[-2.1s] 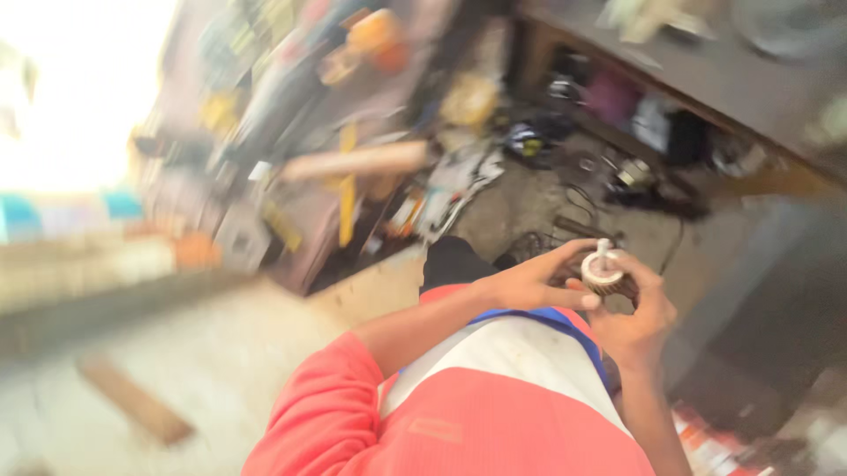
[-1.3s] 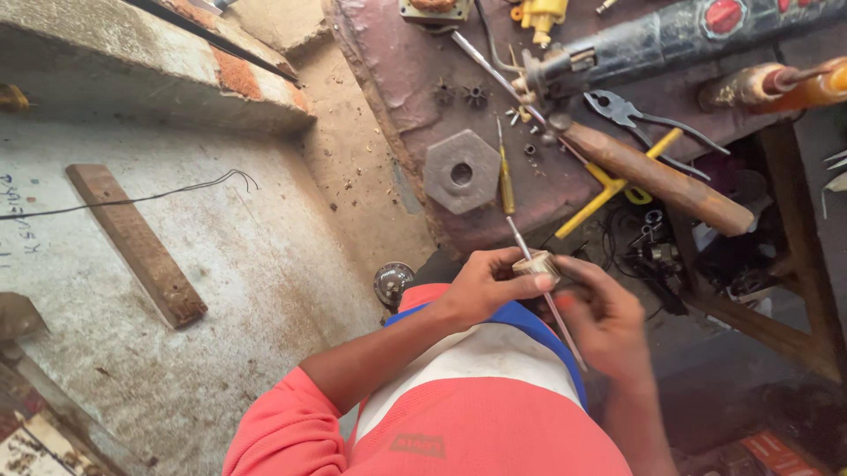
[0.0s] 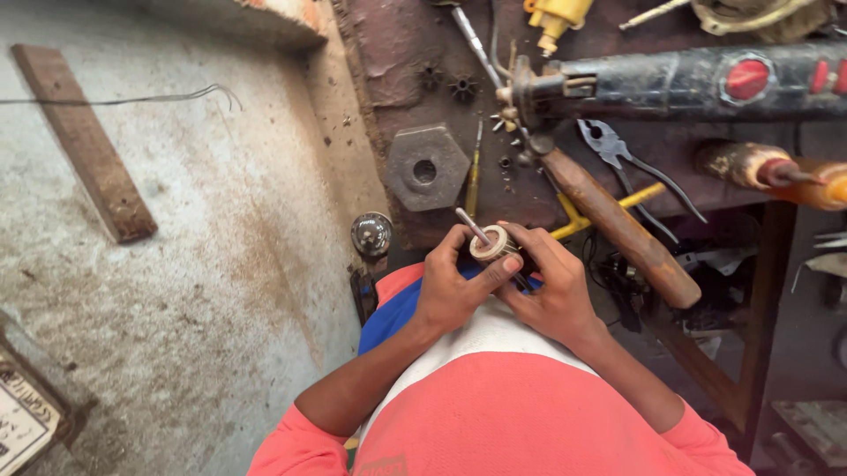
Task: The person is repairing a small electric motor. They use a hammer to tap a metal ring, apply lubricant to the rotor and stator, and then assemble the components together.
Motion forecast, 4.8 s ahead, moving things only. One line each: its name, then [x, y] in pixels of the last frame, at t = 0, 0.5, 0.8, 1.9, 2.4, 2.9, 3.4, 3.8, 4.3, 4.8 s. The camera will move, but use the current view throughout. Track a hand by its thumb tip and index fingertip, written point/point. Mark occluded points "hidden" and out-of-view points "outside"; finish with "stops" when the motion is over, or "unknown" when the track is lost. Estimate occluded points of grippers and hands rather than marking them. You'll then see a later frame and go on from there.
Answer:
motor rotor with steel shaft: [492, 247] [352, 191] [309, 184] [325, 168] [330, 171] [341, 186] [343, 199] [354, 212] [356, 216] [345, 217]
small star-shaped rotor fan: [430, 77] [430, 77] [430, 77] [420, 72] [395, 118] [364, 173] [381, 190] [385, 207] [379, 211] [359, 217]
left hand: [515, 266]/[496, 241] [353, 199]/[364, 176] [325, 186]/[324, 175] [341, 175]/[338, 160] [348, 185]/[336, 160] [356, 207]/[341, 165] [364, 223]/[352, 181] [371, 232]/[358, 196] [373, 238]/[357, 198] [361, 234]/[343, 194]
right hand: [498, 275]/[503, 226] [449, 143]/[449, 118] [427, 90]/[419, 66] [428, 81]/[431, 67] [400, 118]/[403, 106] [381, 181]/[373, 157] [403, 198]/[392, 177] [404, 214]/[392, 191] [394, 224]/[391, 203] [374, 230]/[374, 204]

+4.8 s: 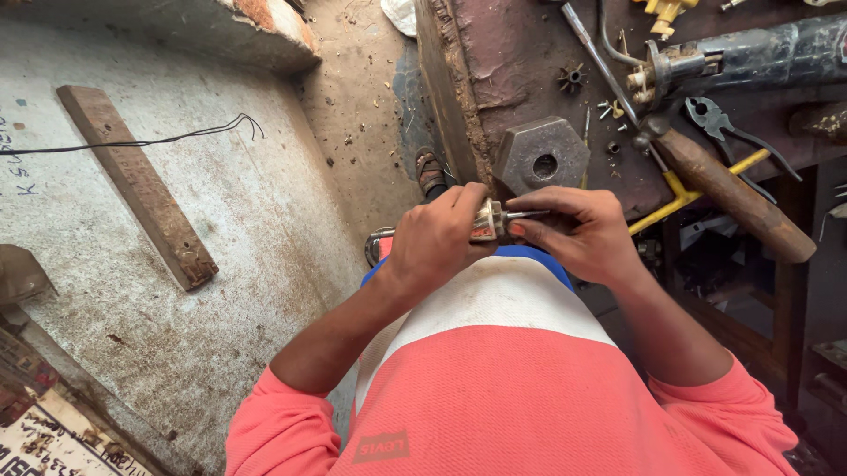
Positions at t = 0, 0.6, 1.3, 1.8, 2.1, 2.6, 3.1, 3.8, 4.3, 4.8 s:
motor rotor with steel shaft: [482, 221] [445, 184] [439, 157] [435, 125] [448, 132] [458, 148] [488, 181] [484, 186] [475, 195] [511, 212]
small star-shaped rotor fan: [499, 218] [447, 177] [424, 142] [406, 116] [419, 124] [428, 142] [461, 171] [463, 173] [475, 186] [488, 200]
small star-shaped rotor fan: [572, 77] [566, 82] [576, 143] [585, 194] [589, 203] [568, 193] [536, 217] [505, 205] [486, 204] [527, 234]
left hand: [497, 236]/[481, 197] [486, 214]/[450, 163] [445, 166]/[446, 122] [423, 138]/[430, 90] [447, 148]/[440, 90] [461, 174]/[447, 106] [491, 211]/[481, 146] [472, 183]/[488, 158] [450, 179]/[484, 176] [506, 220]/[504, 179]
right hand: [518, 229]/[516, 203] [599, 86]/[577, 72] [578, 84]/[574, 69] [595, 201]/[602, 182] [590, 203]/[604, 198] [570, 202]/[588, 190] [542, 223]/[552, 212] [525, 254]/[531, 207] [649, 219]/[659, 208] [547, 253]/[570, 235]

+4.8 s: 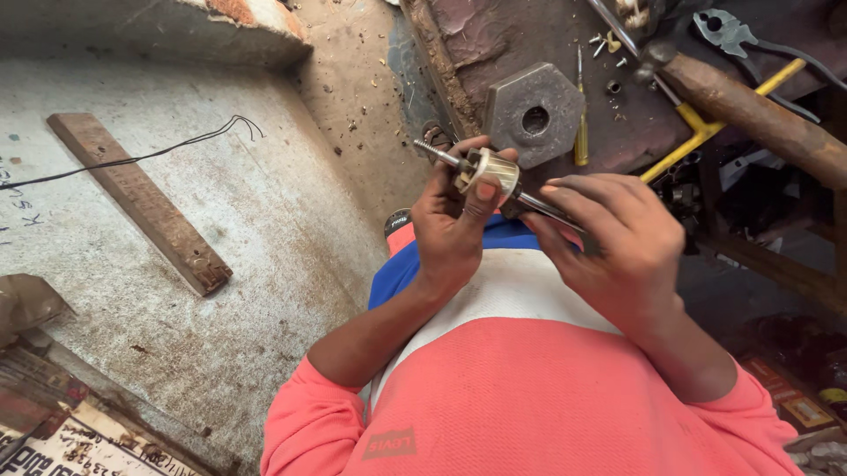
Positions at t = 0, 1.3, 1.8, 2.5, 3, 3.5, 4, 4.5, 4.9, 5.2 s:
motor rotor with steel shaft: [494, 176] [486, 161] [514, 174] [626, 142] outside outside hidden hidden hidden hidden
small star-shaped rotor fan: [467, 167] hidden [493, 163] [608, 125] hidden hidden hidden hidden hidden hidden
small star-shaped rotor fan: [513, 197] [489, 164] hidden hidden hidden hidden hidden hidden hidden hidden
left hand: [486, 185]/[484, 141] [452, 134]/[509, 147] [518, 181]/[511, 142] [633, 162]/[600, 98] [523, 146]/[515, 125] [516, 139]/[505, 124] [520, 112]/[503, 97] [502, 76]/[490, 43] [380, 393]/outside unknown
right hand: [536, 215]/[556, 192] [554, 209]/[576, 178] [552, 247]/[555, 206] [643, 181]/[634, 166] outside outside unknown

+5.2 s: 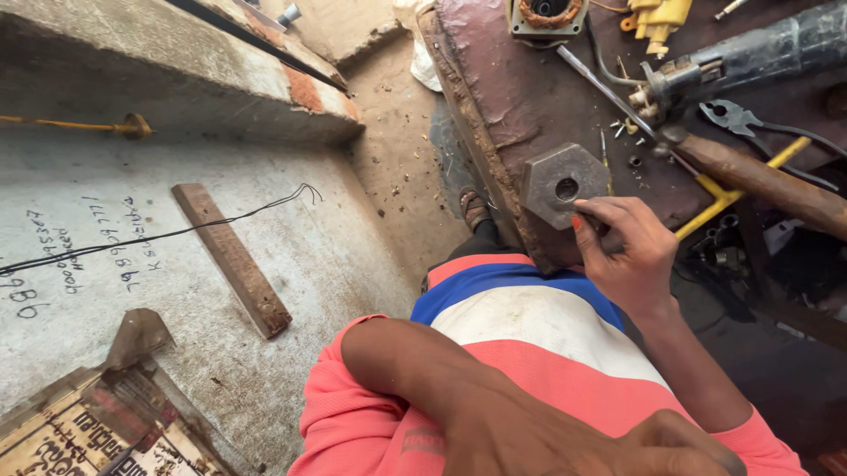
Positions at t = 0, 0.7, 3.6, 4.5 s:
hexagonal metal block with hole: [565, 186] [565, 186] hidden outside
square stator with copper windings: [548, 15] [548, 15] [533, 165] [538, 204]
right hand: [575, 216]/[582, 204] [568, 208]/[578, 188] unknown

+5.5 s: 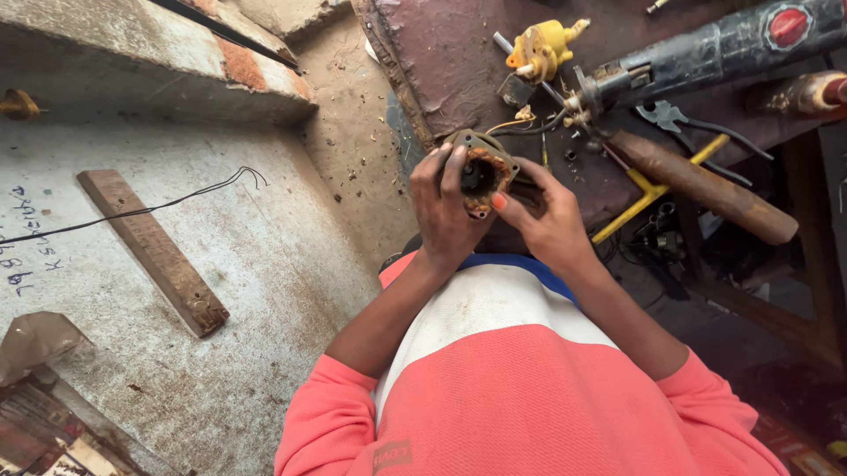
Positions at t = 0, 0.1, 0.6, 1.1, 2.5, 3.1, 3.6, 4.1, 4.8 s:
square stator with copper windings: [479, 173] [479, 172] [480, 174] [479, 174] [493, 186] stops
amber oil bottle with orange nozzle: hidden hidden outside outside [551, 220] [540, 212] [544, 212] [548, 212] [554, 213]
left hand: [502, 186]/[459, 150] [502, 183]/[459, 146] [504, 209]/[458, 149] [481, 214]/[468, 129] [486, 201]/[481, 147] [493, 213]/[485, 152] [497, 216]/[486, 153] [493, 208]/[484, 151] [491, 203]/[483, 148]
right hand: [497, 203]/[507, 162] [491, 194]/[505, 159] [494, 191]/[514, 158] [837, 142]/outside [540, 237]/[572, 197] [532, 228]/[551, 190] [533, 231]/[554, 190] unknown

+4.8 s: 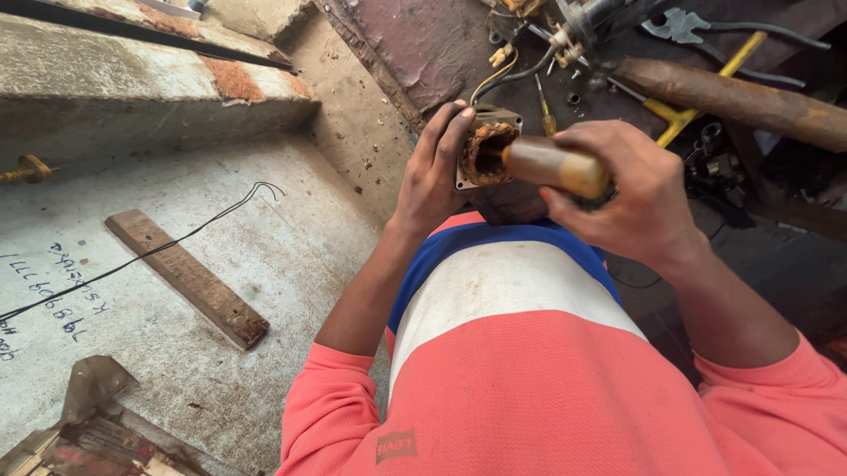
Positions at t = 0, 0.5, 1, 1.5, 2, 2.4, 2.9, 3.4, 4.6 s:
motor rotor with steel shaft: hidden hidden hidden hidden outside outside outside [652, 133] [617, 201]
square stator with copper windings: [487, 149] [477, 142] stops
amber oil bottle with orange nozzle: [553, 167] [779, 168] outside outside outside outside outside outside hidden
left hand: [492, 167]/[468, 109] [491, 173]/[456, 100] [493, 173]/[460, 93] [494, 172]/[456, 91] [493, 175]/[449, 94] [494, 182]/[446, 94] [486, 199]/[423, 95] [661, 154]/[658, 82] [619, 199]/[630, 158]
right hand: [550, 191]/[567, 138] [774, 217]/[816, 144] outside outside outside outside outside [722, 200]/[674, 197] outside

